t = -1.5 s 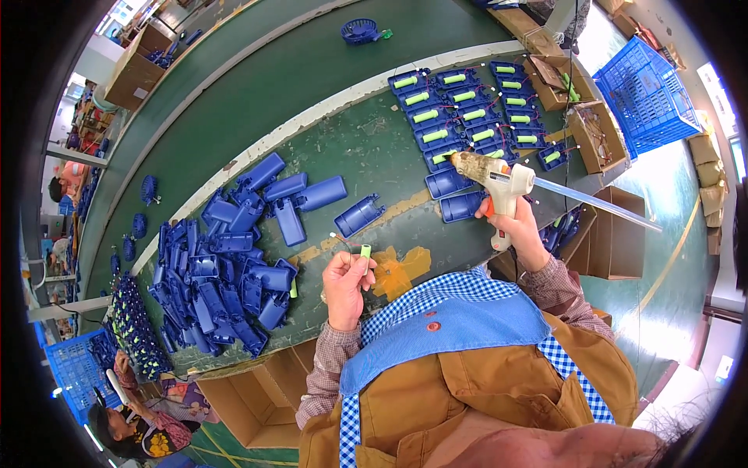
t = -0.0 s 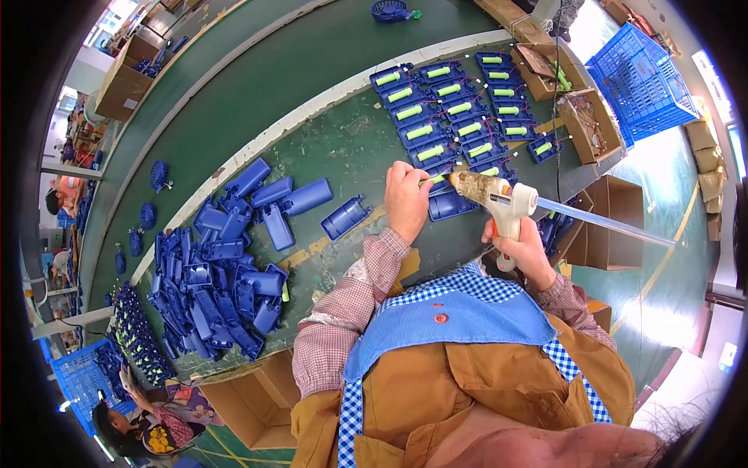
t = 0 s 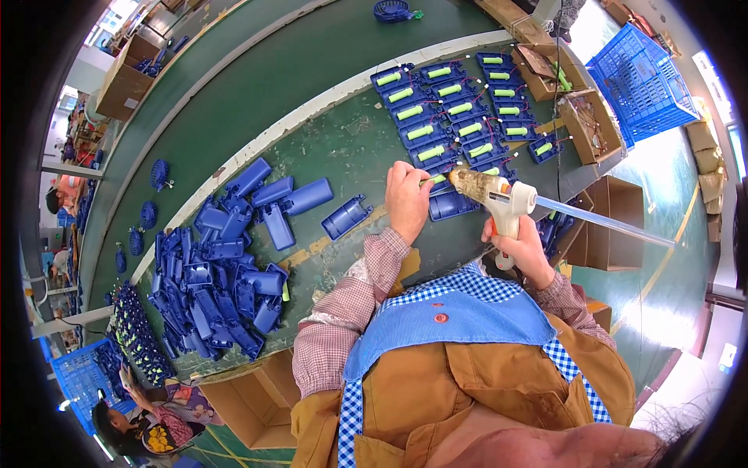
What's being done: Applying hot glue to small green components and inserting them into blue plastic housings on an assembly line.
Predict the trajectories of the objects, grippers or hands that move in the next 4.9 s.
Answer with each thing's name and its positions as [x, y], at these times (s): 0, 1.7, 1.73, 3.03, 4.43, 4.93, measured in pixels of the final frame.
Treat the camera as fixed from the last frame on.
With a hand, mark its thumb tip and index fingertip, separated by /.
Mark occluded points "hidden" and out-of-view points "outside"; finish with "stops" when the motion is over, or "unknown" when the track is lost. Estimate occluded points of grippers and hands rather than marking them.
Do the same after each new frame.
white hot glue gun: [503, 200] [498, 201] [497, 201] [514, 210] [514, 231] [512, 227]
green battery with wires: [285, 291] [285, 291] [285, 291] [344, 235] [446, 202] [448, 203]
left hand: [430, 185]/[425, 180] [302, 301]/[288, 291] [303, 301]/[286, 290] [340, 249]/[334, 242] [441, 207]/[435, 200] [441, 207]/[437, 202]
right hand: [494, 240]/[489, 227] [495, 242]/[481, 213] [495, 242]/[479, 213] [510, 252]/[494, 227] [508, 271]/[501, 253] [504, 267]/[500, 252]

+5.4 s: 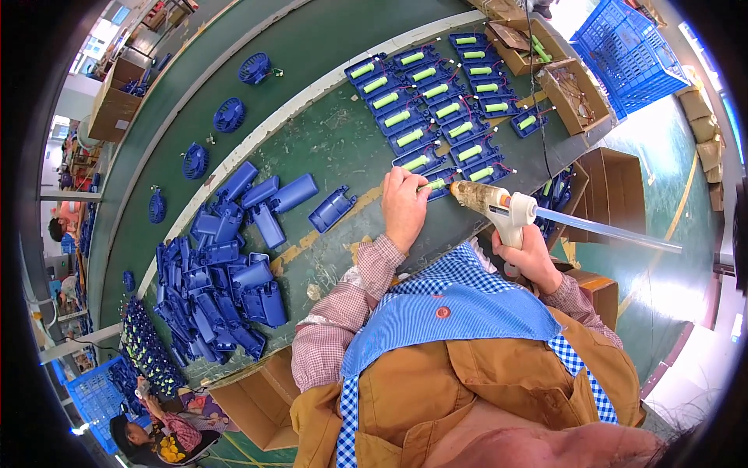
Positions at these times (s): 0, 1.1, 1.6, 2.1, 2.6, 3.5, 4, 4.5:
white hot glue gun: [505, 209] [498, 205] [498, 201] [496, 201] stops
blue plastic housing: [294, 193] [304, 187] [303, 198] [293, 202] [321, 174] [339, 204] stops
blue plastic housing: [268, 225] [268, 225] [268, 225] [268, 225] [268, 225] [273, 200] [275, 188] [341, 148]
blue plastic housing: [259, 193] [259, 193] [259, 193] [259, 193] [259, 193] [256, 181] [246, 165] [287, 153]
left hand: [428, 190]/[422, 185] [315, 195]/[290, 181] [307, 184]/[290, 191] [290, 207]/[282, 208] [318, 182]/[297, 176] [268, 193]/[260, 171] [259, 171]/[245, 153] [287, 161]/[268, 148]
right hand: [498, 250]/[492, 229] [501, 247]/[481, 228] [501, 243]/[483, 219] [498, 246]/[479, 221] [497, 244]/[478, 216] stops

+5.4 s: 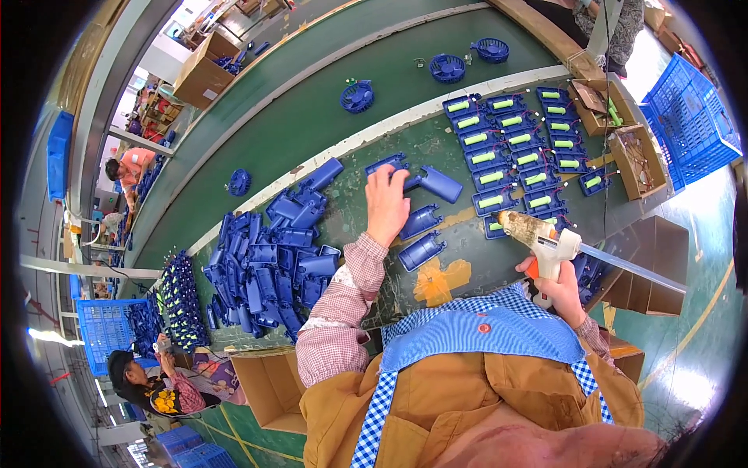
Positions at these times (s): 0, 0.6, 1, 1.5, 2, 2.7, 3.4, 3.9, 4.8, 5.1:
blue plastic housing: [441, 184] [457, 170] [405, 146] [404, 165] [409, 170] [416, 177] [409, 188] stops
blue plastic housing: [386, 166] [386, 166] [386, 166] [386, 166] [386, 166] [386, 166] [400, 158] [405, 164] stops
blue plastic housing: [410, 183] [391, 195] [391, 195] [448, 176] [415, 165] [413, 209] stops
blue plastic housing: [323, 175] [323, 175] [323, 175] [323, 175] [323, 175] [323, 175] [323, 175] [325, 173] [351, 154] [380, 149]
blue plastic housing: hidden hidden hidden hidden hidden hidden hidden hidden [328, 138] [368, 125]
left hand: [405, 201]/[406, 174] [444, 181]/[462, 149] [412, 163]/[393, 116] [444, 187]/[450, 160] [407, 172]/[400, 154] [414, 191]/[410, 178] [400, 173]/[392, 165] [322, 178]/[322, 163] [339, 145]/[336, 133] [376, 132]/[371, 120]

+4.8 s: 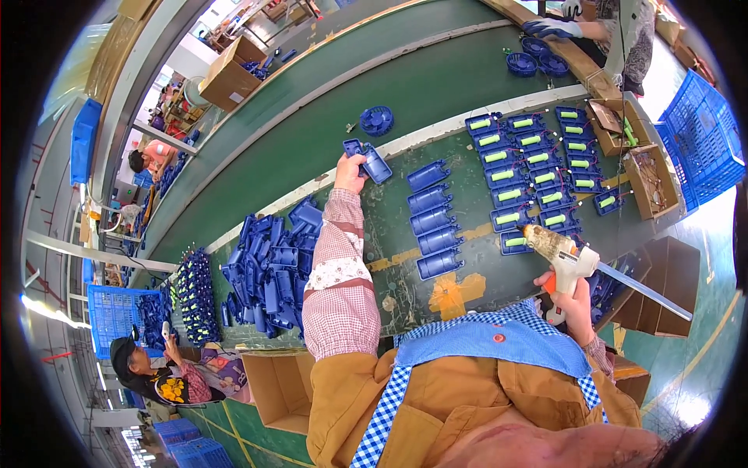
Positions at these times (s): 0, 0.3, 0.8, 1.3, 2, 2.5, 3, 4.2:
blue plastic housing: [439, 264] [439, 264] [439, 264] [439, 264] [439, 264] [439, 264] [439, 264] [490, 254]
blue plastic housing: [439, 241] [439, 241] [439, 241] [439, 241] [439, 241] [439, 241] [439, 241] [483, 234]
blue plastic housing: [429, 199] [429, 199] [429, 199] [429, 199] [429, 199] [429, 199] [451, 204] [469, 196]
blue plastic housing: [428, 175] [428, 175] [428, 175] [428, 175] [428, 175] [442, 184] [464, 181] [458, 176]
blue plastic housing: [432, 220] [432, 220] [432, 220] [432, 220] [432, 220] [432, 220] [432, 220] [470, 214]
blue plastic housing: [374, 165] [403, 162] [415, 161] [415, 161] [415, 161] [433, 164] [456, 163] [449, 158]
blue plastic housing: [353, 149] [392, 138] [379, 139] [390, 144] [403, 148] [423, 148] [450, 146] [444, 141]
left hand: [363, 156]/[360, 144] [399, 145]/[394, 133] [375, 138]/[360, 124] [380, 140]/[373, 136] [394, 153]/[388, 144] [435, 166]/[425, 148] [460, 172]/[452, 144] [492, 268]/[483, 219]

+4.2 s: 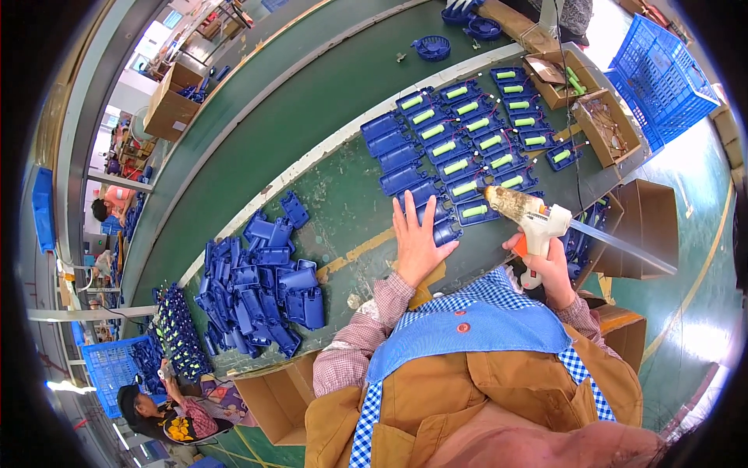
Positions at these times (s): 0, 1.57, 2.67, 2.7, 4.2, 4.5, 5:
white hot glue gun: [540, 222] [539, 220] [539, 218] [543, 218] [515, 200] [529, 206] [534, 205]
blue plastic housing: [294, 209] [297, 201] [460, 250] stops
blue plastic housing: hidden hidden hidden hidden [327, 232] [337, 211] [328, 213]
blue plastic housing: hidden hidden hidden hidden [323, 259] [324, 238] [304, 240]
left hand: [453, 245]/[432, 198] [309, 209]/[304, 203] [461, 270]/[459, 229] [464, 269]/[462, 227] [339, 263]/[305, 255] [333, 244]/[299, 234] [316, 244]/[283, 237]
right hand: [529, 261]/[518, 228] [528, 260]/[516, 231] [528, 257]/[516, 228] [530, 257]/[519, 227] [512, 242]/[500, 213] [520, 247]/[510, 216] [518, 250]/[511, 218]

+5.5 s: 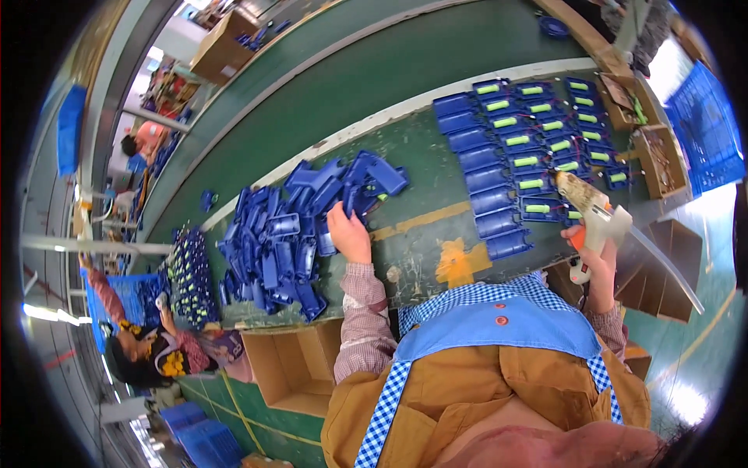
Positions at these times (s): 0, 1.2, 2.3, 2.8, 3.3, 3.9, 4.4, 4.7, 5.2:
white hot glue gun: [600, 218] [591, 212] [588, 212] stops
green battery with wires: [382, 197] hidden [380, 197] [370, 182] [379, 199] [393, 239] stops
blue plastic housing: [388, 177] [395, 172] [419, 177] stops
blue plastic housing: [354, 201] hidden [431, 204] stops
blue plastic housing: hidden [347, 164] [347, 164] [347, 164] [347, 164] [348, 159] [375, 157] [391, 153] [394, 153]
blue plastic housing: hidden [329, 165] [329, 165] [329, 165] [329, 165] [327, 164] [351, 161] [376, 162] [370, 149]
left hand: [351, 213]/[340, 203] [391, 183]/[382, 175] [372, 199]/[377, 189] [372, 185]/[368, 177] [377, 196]/[379, 189] [367, 170]/[337, 149] [373, 169]/[370, 144] [376, 161]/[377, 143] [386, 150]/[365, 156]

